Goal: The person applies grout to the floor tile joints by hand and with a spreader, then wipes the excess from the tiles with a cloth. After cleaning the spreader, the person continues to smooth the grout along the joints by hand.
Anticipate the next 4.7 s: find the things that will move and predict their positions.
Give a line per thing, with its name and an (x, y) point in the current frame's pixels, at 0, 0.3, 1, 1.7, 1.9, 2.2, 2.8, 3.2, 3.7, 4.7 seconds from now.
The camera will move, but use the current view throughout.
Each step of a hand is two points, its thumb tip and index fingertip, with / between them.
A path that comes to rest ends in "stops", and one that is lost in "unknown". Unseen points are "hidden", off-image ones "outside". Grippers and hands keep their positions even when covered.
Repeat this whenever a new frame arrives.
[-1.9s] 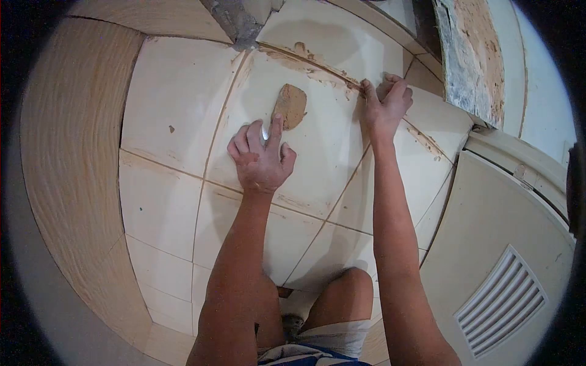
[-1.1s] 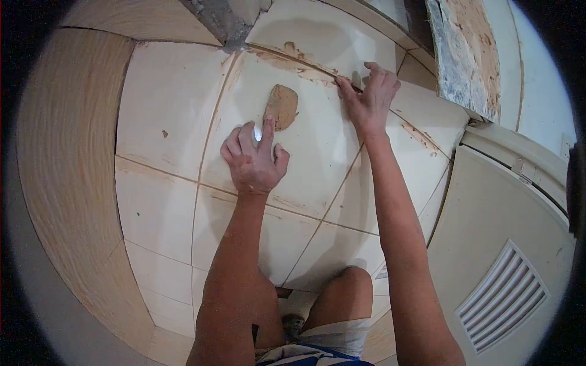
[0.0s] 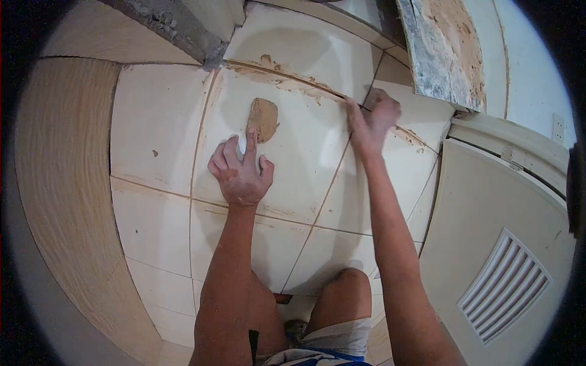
right hand: (345, 104)/(373, 89) (326, 94)/(357, 80) (467, 37)/(474, 49) (460, 24)/(478, 45) (462, 29)/(481, 48) (493, 37)/(501, 47) (329, 96)/(356, 78) (341, 99)/(371, 77) (325, 95)/(363, 74) (317, 91)/(345, 65)

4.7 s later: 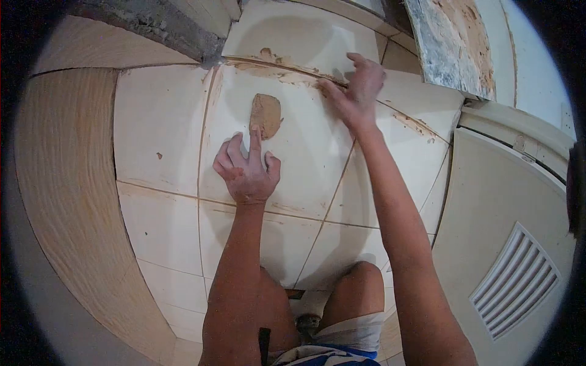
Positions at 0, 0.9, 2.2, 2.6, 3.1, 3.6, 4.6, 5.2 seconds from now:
right hand: (322, 83)/(349, 54) (347, 85)/(380, 75) (357, 96)/(391, 77) (341, 89)/(388, 62) (357, 94)/(396, 78) (331, 89)/(367, 58) (342, 87)/(382, 66) (345, 91)/(375, 64)

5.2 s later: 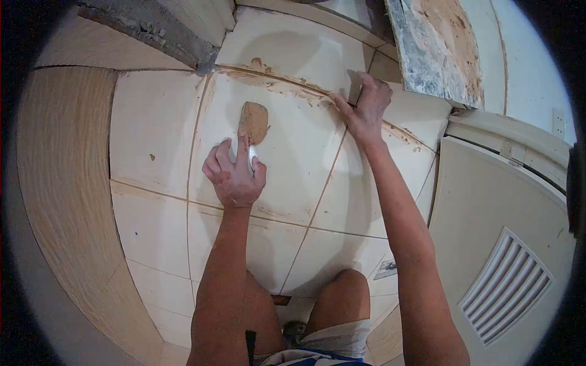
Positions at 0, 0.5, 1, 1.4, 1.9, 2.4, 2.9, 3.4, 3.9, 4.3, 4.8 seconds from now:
right hand: (330, 100)/(360, 75) (425, 55)/(445, 58) (456, 17)/(484, 53) (461, 26)/(482, 55) (312, 110)/(334, 86) (334, 101)/(359, 87) (327, 98)/(355, 88) (317, 99)/(356, 90) (331, 101)/(368, 94) (335, 101)/(372, 92) (328, 98)/(360, 83)

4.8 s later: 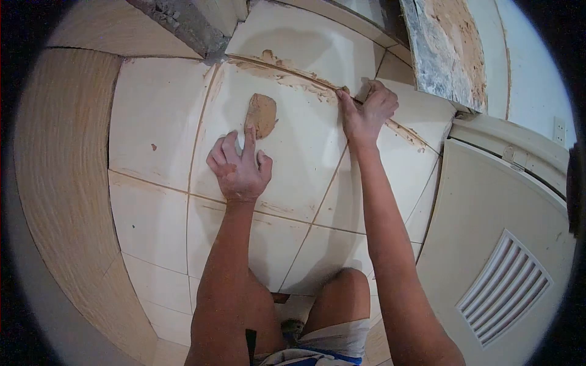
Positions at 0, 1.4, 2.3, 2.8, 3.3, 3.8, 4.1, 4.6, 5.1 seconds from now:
left hand: (259, 154)/(249, 125) (259, 153)/(248, 124) (258, 153)/(247, 126) (259, 154)/(247, 126) (258, 154)/(247, 125) (284, 151)/(272, 126) (349, 107)/(335, 76) (372, 88)/(352, 54) (406, 79)/(417, 23)
right hand: (338, 94)/(371, 81) (321, 90)/(362, 74) (343, 94)/(360, 72) (352, 104)/(368, 91) (359, 124)/(380, 123) (376, 149)/(396, 148) stops

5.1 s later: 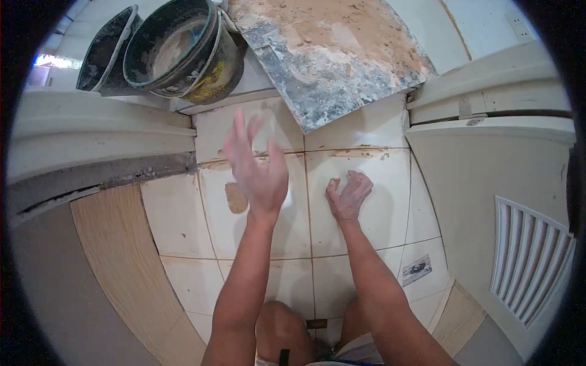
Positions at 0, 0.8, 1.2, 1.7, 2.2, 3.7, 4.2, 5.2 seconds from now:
left hand: (270, 146)/(238, 112) (258, 139)/(253, 109) (265, 139)/(263, 113) (286, 92)/(284, 59) (209, 222)/(187, 210) (183, 232)/(171, 239) (182, 233)/(171, 241) (407, 278)/(412, 267)
right hand: (332, 183)/(349, 172) (332, 182)/(350, 171) (335, 186)/(353, 174) (332, 183)/(351, 170) (333, 184)/(350, 172) (335, 181)/(354, 174) (337, 182)/(353, 172) (414, 354)/(415, 354)

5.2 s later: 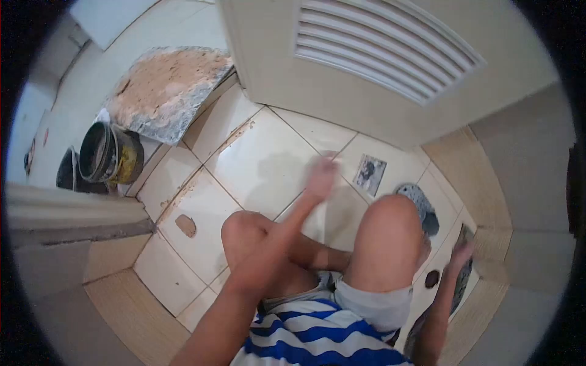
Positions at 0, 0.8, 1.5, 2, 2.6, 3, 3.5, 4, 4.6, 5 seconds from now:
gray speckled clog: (417, 205) (422, 214) (397, 200) (367, 181) (317, 203) (265, 216) stops
left hand: (333, 173)/(332, 164) (427, 198)/(439, 187) (400, 168)/(402, 166) (384, 156)/(370, 150) (344, 165)/(338, 150) (269, 238)/(273, 235) (263, 301)/(273, 293) (406, 293)/(418, 275) (411, 271)/(417, 283) (414, 267)/(412, 270)
right hand: (461, 240)/(463, 239) (417, 246)/(407, 240) (396, 189)/(386, 188) (362, 187)/(354, 189) (369, 188)/(361, 189) (477, 193)/(470, 188) (490, 190)/(485, 183) (480, 326)/(481, 318) (462, 364)/(465, 354) (472, 334)/(473, 324)

